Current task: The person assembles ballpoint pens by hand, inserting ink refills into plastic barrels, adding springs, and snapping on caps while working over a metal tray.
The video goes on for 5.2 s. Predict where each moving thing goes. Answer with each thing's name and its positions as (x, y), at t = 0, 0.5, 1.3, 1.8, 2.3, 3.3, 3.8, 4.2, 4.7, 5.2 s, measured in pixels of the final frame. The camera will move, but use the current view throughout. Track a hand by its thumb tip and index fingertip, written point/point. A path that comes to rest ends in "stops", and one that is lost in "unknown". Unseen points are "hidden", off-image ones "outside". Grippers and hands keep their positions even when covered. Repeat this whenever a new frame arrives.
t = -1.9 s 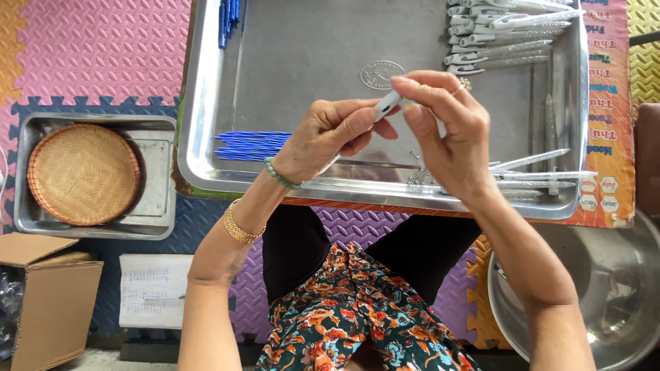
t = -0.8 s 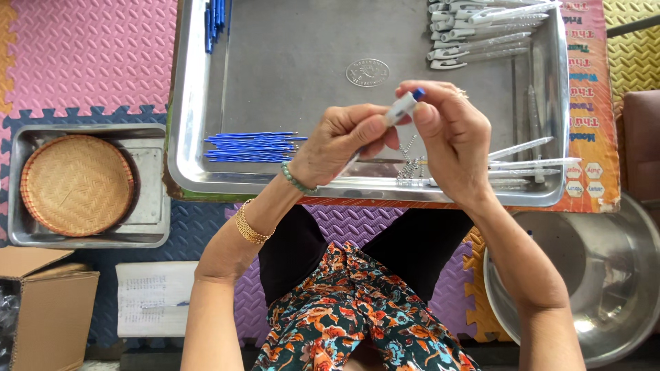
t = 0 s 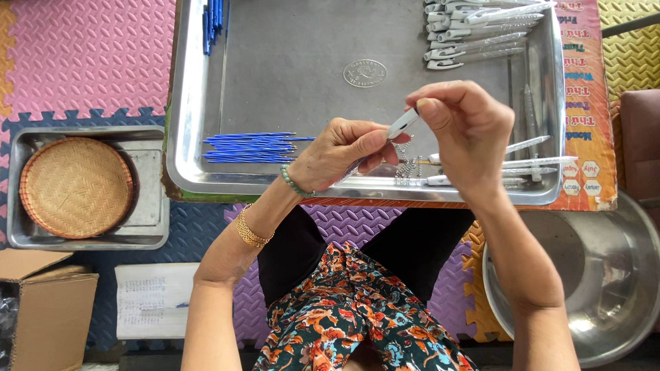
white pen with blue push button: (395, 129) (397, 122) (398, 121) (416, 120) hidden hidden hidden hidden hidden hidden
blue ink refill: (280, 139) (280, 139) (280, 139) (280, 139) (280, 139) (301, 127) (331, 130) (337, 136) (326, 144) (343, 97)
small metal spring: hidden hidden hidden hidden hidden hidden (394, 146) (389, 153) (367, 159) (373, 139)
left hand: (384, 135)/(408, 142) (382, 128)/(401, 134) (384, 123)/(405, 129) (401, 129)/(419, 134) (283, 82)/(284, 71) (293, 131)/(292, 134) (322, 139)/(325, 140) (327, 144)/(331, 143) (342, 153)/(339, 136) (345, 112)/(355, 101)
right hand: (420, 97)/(419, 97) (433, 104)/(419, 83) (427, 100)/(425, 91) (471, 108)/(452, 84) unknown

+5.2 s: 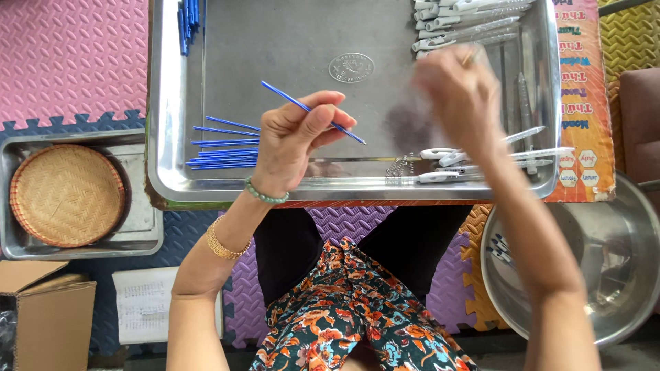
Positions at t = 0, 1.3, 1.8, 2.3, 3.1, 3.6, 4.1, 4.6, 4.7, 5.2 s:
blue ink refill: (312, 111) (200, 97) (159, 102) (203, 94) hidden hidden hidden hidden hidden hidden
small metal spring: (360, 140) (311, 116) (297, 117) hidden hidden hidden hidden hidden hidden hidden
white and clear pen barrel: hidden (355, 131) (347, 134) (315, 123) (214, 125) (241, 133) (272, 145) (282, 151) stops
blue pen plunger: hidden hidden hidden hidden hidden (284, 32) (297, 59) (301, 82) (301, 83) (303, 94)
left hand: (329, 113)/(340, 100) (275, 84)/(287, 67) (256, 85)/(269, 65) (294, 105)/(298, 73) (194, 104)/(200, 75) (239, 113)/(251, 83) (275, 128)/(288, 92) (285, 135)/(298, 98) (287, 137)/(298, 99) (285, 138)/(306, 108)
right hand: (423, 74)/(418, 66) (347, 130)/(348, 121) (336, 134)/(338, 126) (311, 129)/(319, 124) outside (283, 41)/(283, 17) (286, 46)/(296, 29) (292, 73)/(299, 75) (295, 75)/(299, 76) (293, 92)/(299, 94)

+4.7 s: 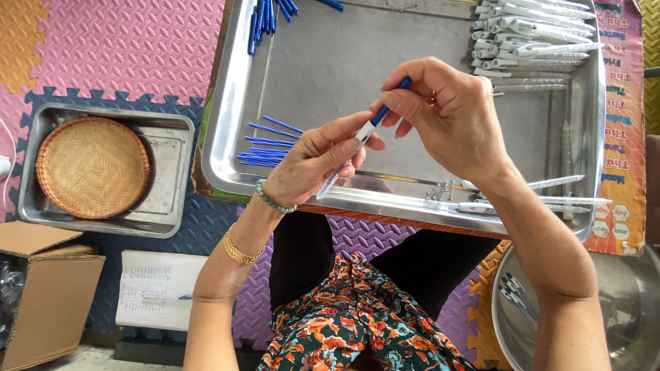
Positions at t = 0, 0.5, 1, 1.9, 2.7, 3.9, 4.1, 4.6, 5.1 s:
white and clear pen barrel: (344, 161) (346, 163) (352, 152) (478, 188) hidden hidden hidden hidden hidden
blue pen plunger: (390, 101) (387, 111) (374, 110) (515, 147) hidden hidden hidden hidden hidden
blue ink refill: hidden hidden hidden hidden (294, 133) (351, 157) stops
small metal spring: hidden hidden hidden hidden hidden (409, 168) (402, 174) (398, 176) (392, 176)
left hand: (354, 147)/(371, 114) (353, 148)/(376, 123) (353, 139)/(373, 116) (483, 183)/(506, 159) (290, 136)/(285, 131) (348, 155)/(349, 155) (355, 158)/(355, 159) (354, 155)/(351, 157) (351, 156)/(348, 158)
right hand: (387, 93)/(389, 94) (379, 107)/(383, 110) (386, 120)/(379, 106) (437, 226)/(478, 181) (590, 284)/(599, 289) (419, 171)/(420, 168) (411, 173)/(411, 171) (407, 177)/(409, 173) (403, 179)/(405, 175)

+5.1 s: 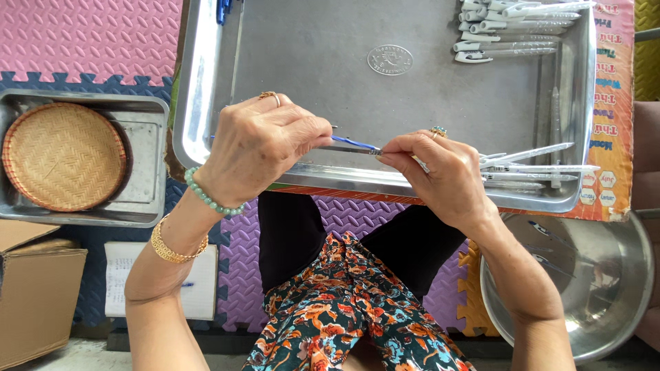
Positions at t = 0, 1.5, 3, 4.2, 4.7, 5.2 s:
blue ink refill: (330, 137) (211, 70) (244, 76) hidden hidden hidden
small metal spring: (375, 151) (265, 100) (301, 102) hidden hidden hidden
white and clear pen barrel: hidden hidden (418, 87) (290, 92) (273, 99) (343, 93)
blue pen plunger: hidden hidden hidden hidden outside (381, 25)
left hand: (331, 132)/(327, 134) (212, 66)/(220, 51) (249, 75)/(256, 57) (273, 77)/(264, 48) (268, 69)/(279, 40) (350, 99)/(354, 72)
right hand: (387, 154)/(389, 150) (289, 77)/(295, 68) (417, 110)/(420, 80) (289, 42)/(293, 46) outside (378, 50)/outside

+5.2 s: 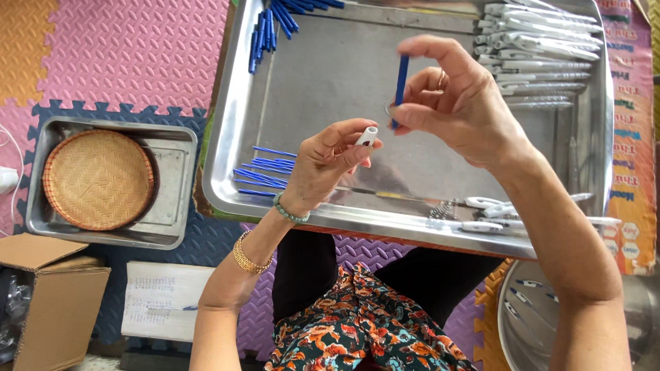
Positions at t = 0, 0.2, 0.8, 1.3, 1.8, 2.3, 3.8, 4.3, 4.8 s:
white and clear pen barrel: (361, 146) (370, 152) (378, 165) (381, 168) (377, 172) (382, 173) (408, 180) (409, 184) (408, 186)
blue pen plunger: (399, 92) (412, 104) (422, 121) (426, 129) (424, 132) (429, 131) hidden (475, 159) (467, 159)
left hand: (368, 152)/(372, 127) (377, 159)/(386, 129) (387, 178)/(397, 139) (382, 175)/(404, 145) (386, 169)/(407, 148) (389, 167)/(411, 144) (407, 183)/(428, 153) (409, 190)/(434, 164) (407, 192)/(432, 165)
right hand: (396, 113)/(402, 51) (413, 105)/(427, 73) (416, 119)/(438, 94) (422, 125)/(429, 119) (412, 131)/(417, 125) (412, 139)/(432, 132) (443, 170)/(431, 159) (507, 134)/(488, 131) (487, 140)/(485, 141)

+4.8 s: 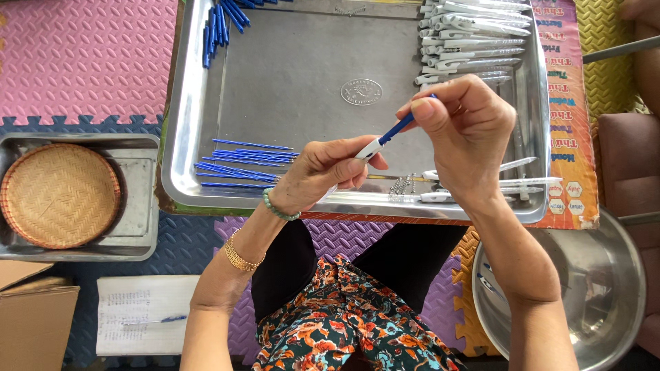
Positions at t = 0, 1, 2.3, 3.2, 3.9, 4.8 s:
blue pen plunger: (404, 122) hidden (394, 144) (384, 134) (382, 134) hidden
left hand: (359, 164)/(379, 136) (364, 173)/(381, 142) (374, 183)/(390, 141) (352, 171)/(370, 136) (365, 171)/(379, 134) (226, 66)/(228, 64)
right hand: (417, 99)/(419, 104) (382, 132)/(382, 135) (405, 128)/(388, 130) (403, 112)/(401, 120) (395, 129)/(378, 119) outside/(630, 270)

